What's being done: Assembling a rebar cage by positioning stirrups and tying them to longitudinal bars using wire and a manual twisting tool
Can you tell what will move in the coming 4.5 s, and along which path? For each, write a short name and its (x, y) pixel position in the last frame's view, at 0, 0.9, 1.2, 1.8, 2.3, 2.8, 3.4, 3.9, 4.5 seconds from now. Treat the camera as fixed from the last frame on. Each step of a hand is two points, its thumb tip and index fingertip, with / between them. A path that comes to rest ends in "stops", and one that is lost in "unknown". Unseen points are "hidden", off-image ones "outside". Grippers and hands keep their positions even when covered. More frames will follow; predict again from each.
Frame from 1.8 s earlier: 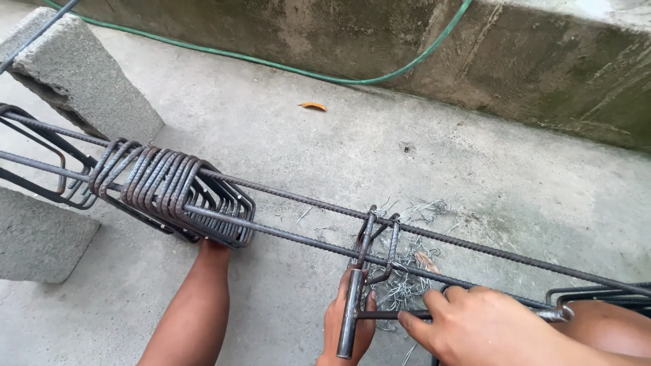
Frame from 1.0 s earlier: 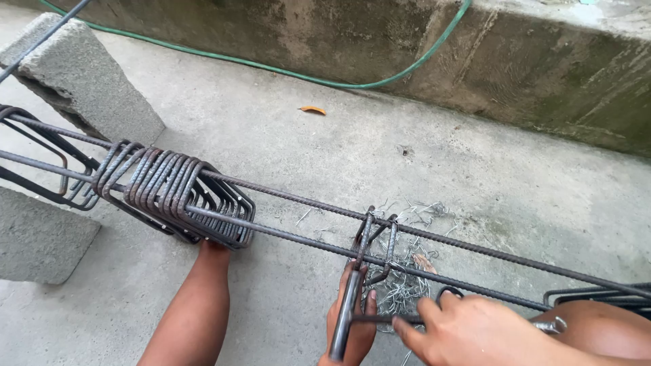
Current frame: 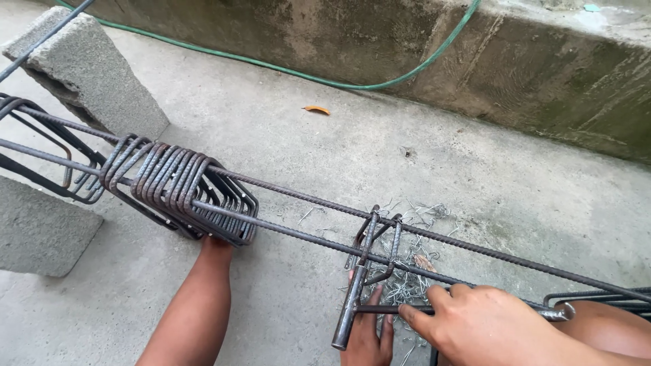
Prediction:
T-handled steel wire twisting hook: (419, 310) (424, 310) (407, 334) (421, 321) (406, 266) (457, 188) (464, 176) (471, 191) (472, 199)
right hand: (441, 332)/(409, 304) (445, 337)/(411, 304) (434, 343)/(406, 323) (443, 345)/(413, 320) (454, 274)/(430, 261) (485, 200)/(459, 185) (487, 192)/(464, 180) (496, 201)/(472, 191) (504, 213)/(481, 204)

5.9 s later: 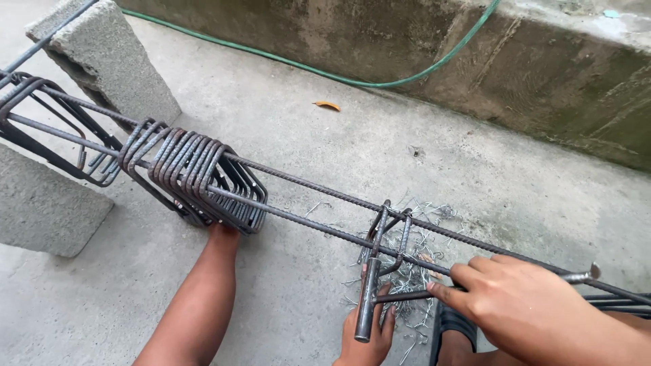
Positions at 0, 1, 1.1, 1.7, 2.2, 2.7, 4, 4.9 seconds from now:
T-handled steel wire twisting hook: (432, 293) (431, 289) (431, 289) (423, 303) (419, 306) (418, 299) (425, 290) (420, 288)
left hand: (390, 314)/(388, 287) (387, 310)/(364, 272) (383, 302)/(378, 281) (372, 289)/(365, 261) (363, 279)/(359, 266) (371, 288)/(367, 268) (387, 312)/(387, 282) (389, 311)/(391, 281)
right hand: (476, 315)/(436, 286) (464, 299)/(441, 282) (468, 296)/(442, 284) (458, 315)/(434, 294) (458, 325)/(442, 304) (452, 311)/(433, 294) (455, 298)/(452, 290) (449, 303)/(439, 291)

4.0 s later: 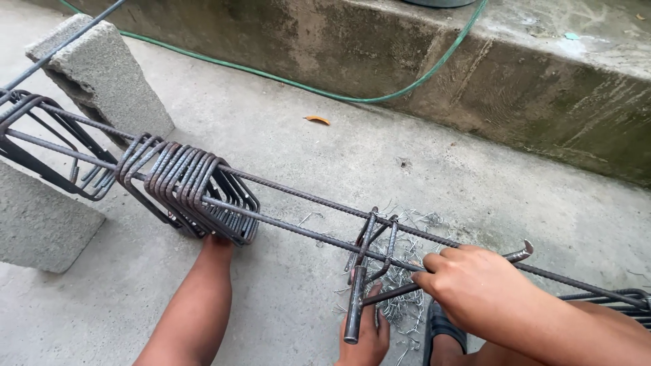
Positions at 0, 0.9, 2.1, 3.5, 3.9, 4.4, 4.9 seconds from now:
T-handled steel wire twisting hook: (412, 288) (407, 286) (452, 191) (405, 284) (405, 293) (425, 246) (506, 210)
left hand: (379, 314)/(378, 284) (381, 313)/(381, 284) (380, 317)/(382, 291) (381, 315)/(383, 289) (380, 315)/(379, 289) (375, 316)/(374, 291) (354, 303)/(359, 278)
right hand: (440, 294)/(438, 287) (434, 299)/(425, 288) (474, 203)/(455, 189) (443, 314)/(411, 282) (442, 310)/(410, 283) (464, 264)/(449, 242) (497, 237)/(499, 244)

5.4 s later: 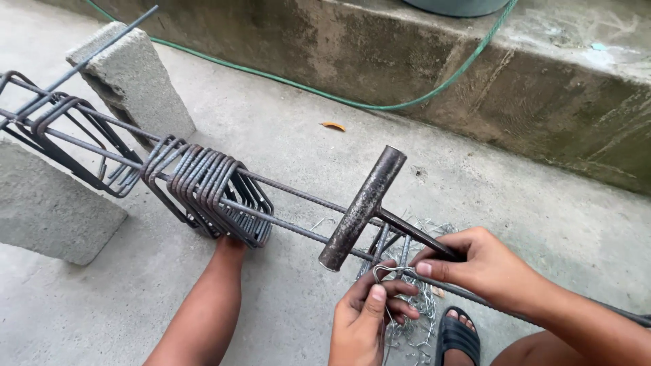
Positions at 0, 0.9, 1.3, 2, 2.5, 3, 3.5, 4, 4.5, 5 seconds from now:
T-handled steel wire twisting hook: (417, 236) (410, 234) (576, 171) (640, 275) (630, 282) (512, 250) (441, 234) (419, 220) (397, 200) (434, 267)
short piece of tie wire: (389, 270) (417, 268) (363, 237) (362, 210) (360, 215) (362, 215) (366, 216) (370, 227) (373, 244) (365, 246)
left hand: (380, 286)/(393, 265) (422, 287)/(422, 268) (361, 224)/(364, 215) (359, 216)/(358, 212) (360, 225)/(355, 230) (362, 224)/(357, 232) (366, 228)/(360, 228) (366, 234)/(361, 231) (369, 239)/(361, 243) (364, 239)/(357, 245)
right hand: (423, 270)/(416, 274) (424, 257)/(427, 272) (560, 222)/(555, 228) outside outside (573, 223)/(513, 202) (488, 222)/(441, 198) (441, 190)/(404, 173) (407, 161)/(370, 137) (487, 272)/(435, 286)

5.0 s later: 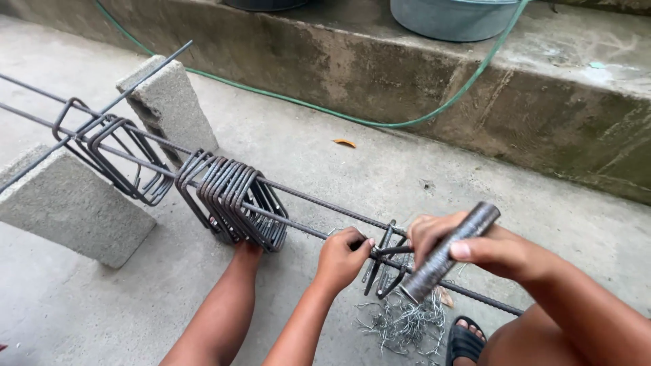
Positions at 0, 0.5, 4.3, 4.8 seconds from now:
T-handled steel wire twisting hook: (419, 250) (471, 289) (415, 303) (376, 346)
left hand: (371, 244)/(365, 250) (374, 245)/(371, 245) outside (370, 364)/(367, 344)
right hand: (458, 249)/(422, 269) (500, 300)/(473, 288) outside unknown

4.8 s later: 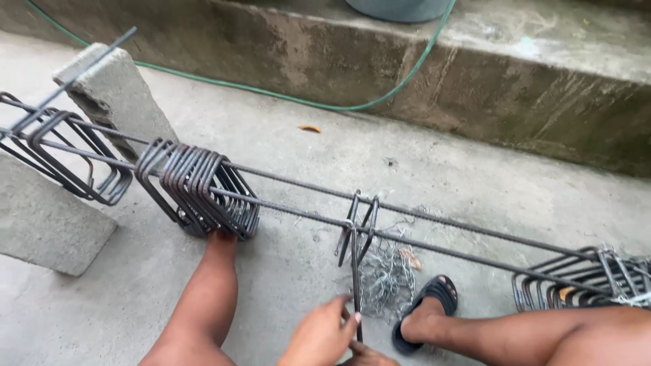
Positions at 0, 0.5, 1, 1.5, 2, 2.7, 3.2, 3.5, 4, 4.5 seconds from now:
T-handled steel wire twisting hook: (357, 305) (325, 298) (286, 293) (352, 322) (437, 276) (478, 277) (459, 268) (448, 263) (426, 236) (424, 234)
left hand: (353, 321)/(349, 305) (323, 317)/(325, 302) (292, 299)/(290, 295) (391, 344)/(398, 339) (376, 288)/(380, 280) (282, 215)/(291, 215) (281, 216)/(285, 208) (277, 212)/(282, 202) stops

